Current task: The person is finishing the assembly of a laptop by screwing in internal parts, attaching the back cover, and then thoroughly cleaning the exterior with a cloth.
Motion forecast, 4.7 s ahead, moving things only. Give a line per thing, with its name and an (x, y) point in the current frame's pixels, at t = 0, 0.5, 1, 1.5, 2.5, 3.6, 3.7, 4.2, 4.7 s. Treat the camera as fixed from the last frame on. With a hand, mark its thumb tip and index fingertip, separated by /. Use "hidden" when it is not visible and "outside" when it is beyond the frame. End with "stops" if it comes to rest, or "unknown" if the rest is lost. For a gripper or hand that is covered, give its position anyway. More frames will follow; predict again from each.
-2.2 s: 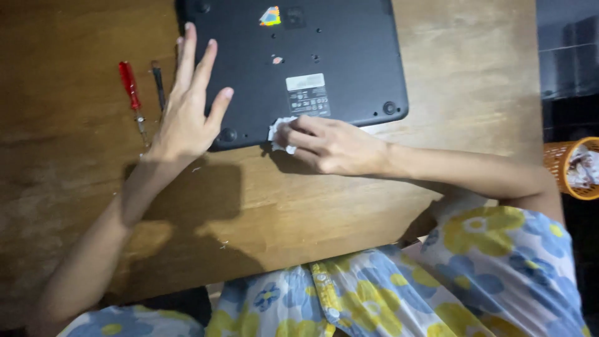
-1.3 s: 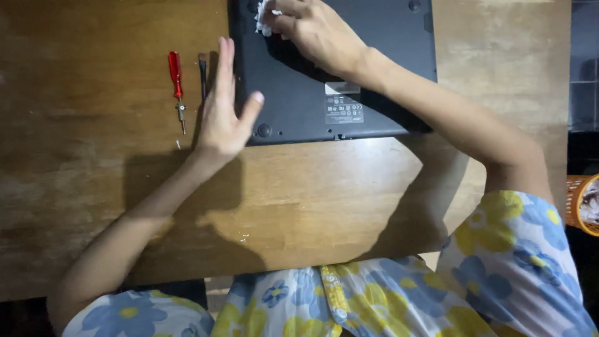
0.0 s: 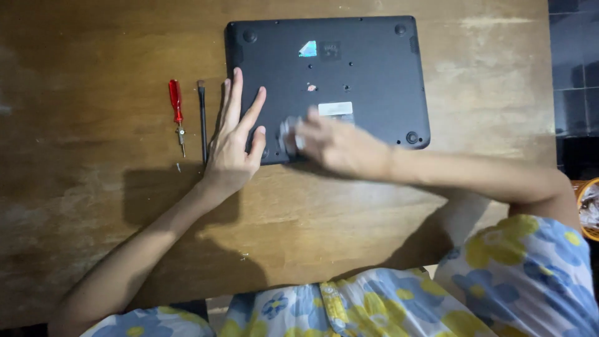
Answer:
crumpled white cleaning wipe: (291, 136) (314, 92) (313, 51) (355, 54) (383, 79) (253, 78) (239, 49) (230, 66) hidden
left hand: (261, 129)/(266, 90) (278, 133)/(266, 89) (277, 133)/(265, 87) (277, 132)/(265, 86) (278, 131)/(269, 86) (294, 155)/(295, 142) (300, 168)/(315, 160) stops
right hand: (301, 137)/(299, 138) (326, 103)/(316, 104) (317, 66)/(309, 52) (370, 73)/(351, 59) (380, 87)/(393, 94) (257, 84)/(257, 80) (243, 63)/(242, 60) (227, 63)/(230, 73) (230, 92)/(239, 100)

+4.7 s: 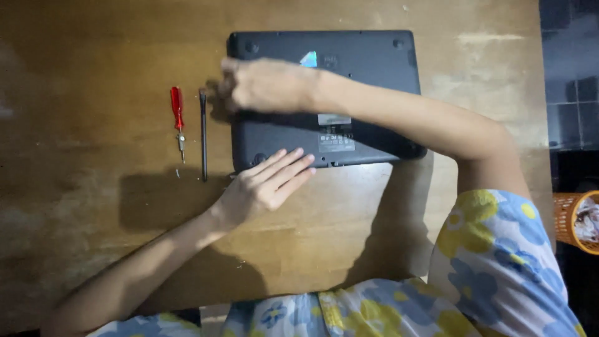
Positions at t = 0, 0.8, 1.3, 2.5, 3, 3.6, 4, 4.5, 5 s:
crumpled white cleaning wipe: hidden hidden (233, 56) (237, 102) (238, 86) hidden hidden hidden (223, 33)
left hand: (302, 177)/(311, 169) (303, 176)/(311, 169) (294, 170)/(315, 167) (297, 174)/(312, 169) (303, 177)/(310, 169) (302, 176)/(308, 170) (302, 174)/(311, 168) (303, 174)/(309, 169) (290, 167)/(313, 167)
right hand: (230, 101)/(239, 108) (244, 102)/(248, 110) (244, 63)/(238, 58) (251, 114)/(253, 118) (245, 102)/(251, 101) (237, 138)/(249, 148) (227, 105)/(238, 115) (235, 90)/(242, 99) (235, 51)/(223, 39)

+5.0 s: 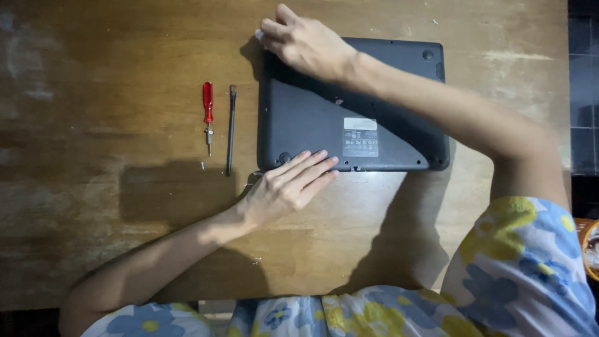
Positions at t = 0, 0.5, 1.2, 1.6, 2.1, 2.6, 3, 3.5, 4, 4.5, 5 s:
crumpled white cleaning wipe: (260, 36) (278, 48) (340, 37) (287, 34) (277, 36) (287, 53) (367, 41) (387, 39) (363, 35) (360, 44) (380, 49)
left hand: (313, 170)/(337, 171) (315, 170)/(338, 171) (319, 169)/(337, 171) (313, 167)/(338, 169) (321, 170)/(340, 171) (322, 172)/(340, 173) (322, 170)/(341, 171) (324, 172)/(339, 171) (323, 173)/(340, 170) (325, 172)/(339, 172) (312, 144)/(328, 136)
right hand: (270, 54)/(260, 41) (285, 59)/(275, 49) (329, 34)/(327, 34) (283, 31)/(281, 29) (278, 42)/(285, 43) (287, 61)/(295, 61) (356, 35)/(358, 38) (375, 36)/(367, 33) (354, 36)/(351, 34) (346, 57)/(344, 49) (164, 256)/(151, 211)

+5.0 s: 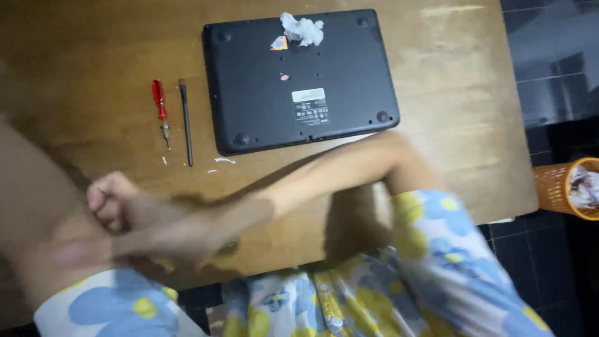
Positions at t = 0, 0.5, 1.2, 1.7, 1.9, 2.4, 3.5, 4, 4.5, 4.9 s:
crumpled white cleaning wipe: (302, 30) (286, 25) (289, 27) (274, 34) (335, 27) (386, 98) (281, 74) (248, 65) (222, 106) (228, 117)
left hand: (260, 132)/(273, 121) (235, 89)/(237, 61) (328, 144)/(337, 104) (329, 144)/(339, 103) (329, 143)/(339, 103) (328, 142)/(338, 103) (327, 146)/(337, 123) (326, 151)/(327, 138) (262, 52)/(262, 33) (265, 51)/(263, 34)
right hand: (113, 253)/(101, 215) (281, 56)/(264, 45) (292, 40)/(289, 37) (279, 29)/(274, 36) (343, 22)/(335, 29) (389, 96)/(386, 95) (276, 72)/(286, 67) (247, 64)/(244, 61) (226, 113)/(217, 111) (237, 112)/(230, 116)

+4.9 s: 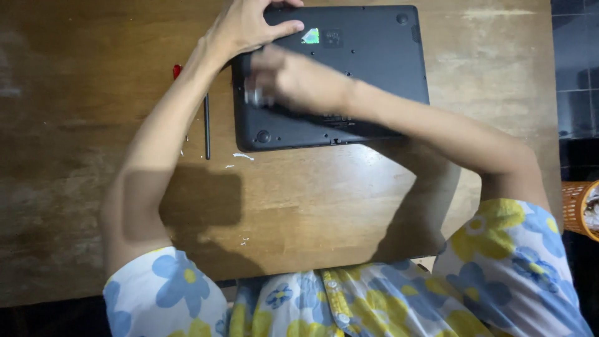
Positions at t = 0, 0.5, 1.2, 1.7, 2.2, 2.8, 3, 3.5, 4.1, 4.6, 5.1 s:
crumpled white cleaning wipe: (256, 95) (329, 131) (380, 129) (428, 37) (433, 79) (441, 135) (435, 119) (396, 59) (338, 82) (327, 41) (285, 37)
left hand: (298, 26)/(298, 7) (302, 27)/(300, 7) (306, 26)/(305, 3) (307, 25)/(306, 4) (308, 22)/(308, 1) (306, 24)/(307, 3) (305, 23)/(305, 0) (305, 23)/(304, 4) (301, 16)/(303, 4) (297, 9)/(303, 4) outside
right hand: (265, 91)/(257, 94) (323, 151)/(327, 137) (370, 141)/(367, 131) (426, 42)/(429, 46) (426, 76)/(441, 86) (426, 142)/(437, 133) (437, 127)/(435, 114) (391, 78)/(390, 62) (346, 96)/(338, 93) (329, 55)/(322, 51) (287, 51)/(281, 45)

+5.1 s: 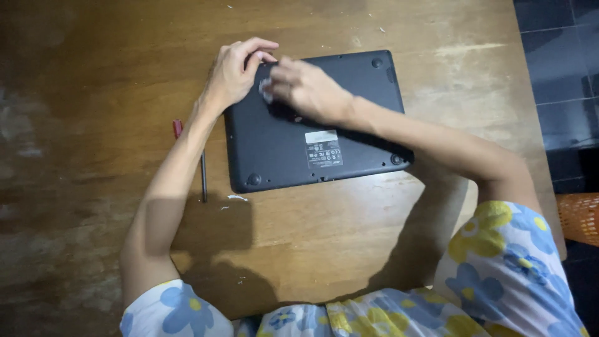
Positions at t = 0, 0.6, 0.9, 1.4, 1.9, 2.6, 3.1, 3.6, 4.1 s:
Acer laptop with black base and blue lid: (314, 118) (314, 118) (314, 118) (314, 118) (314, 118) (313, 114) (313, 77) (320, 108) (317, 111)
crumpled white cleaning wipe: (268, 90) (338, 92) (350, 116) (379, 110) (293, 143) (407, 84) (457, 61) hidden hidden
left hand: (257, 52)/(277, 47) (257, 50)/(275, 48) (259, 51)/(276, 49) (258, 91)/(237, 61) (262, 120)/(219, 72) (236, 112)/(220, 84) (213, 82)/(201, 56) (224, 131)/(228, 137) (242, 150)/(240, 158)
right hand: (270, 101)/(265, 97) (340, 104)/(332, 99) (360, 121)/(360, 120) (384, 120)/(378, 111) (299, 145)/(296, 137) (393, 84)/(397, 86) (432, 71)/(444, 46) (422, 131)/(423, 122) (407, 158)/(411, 139)

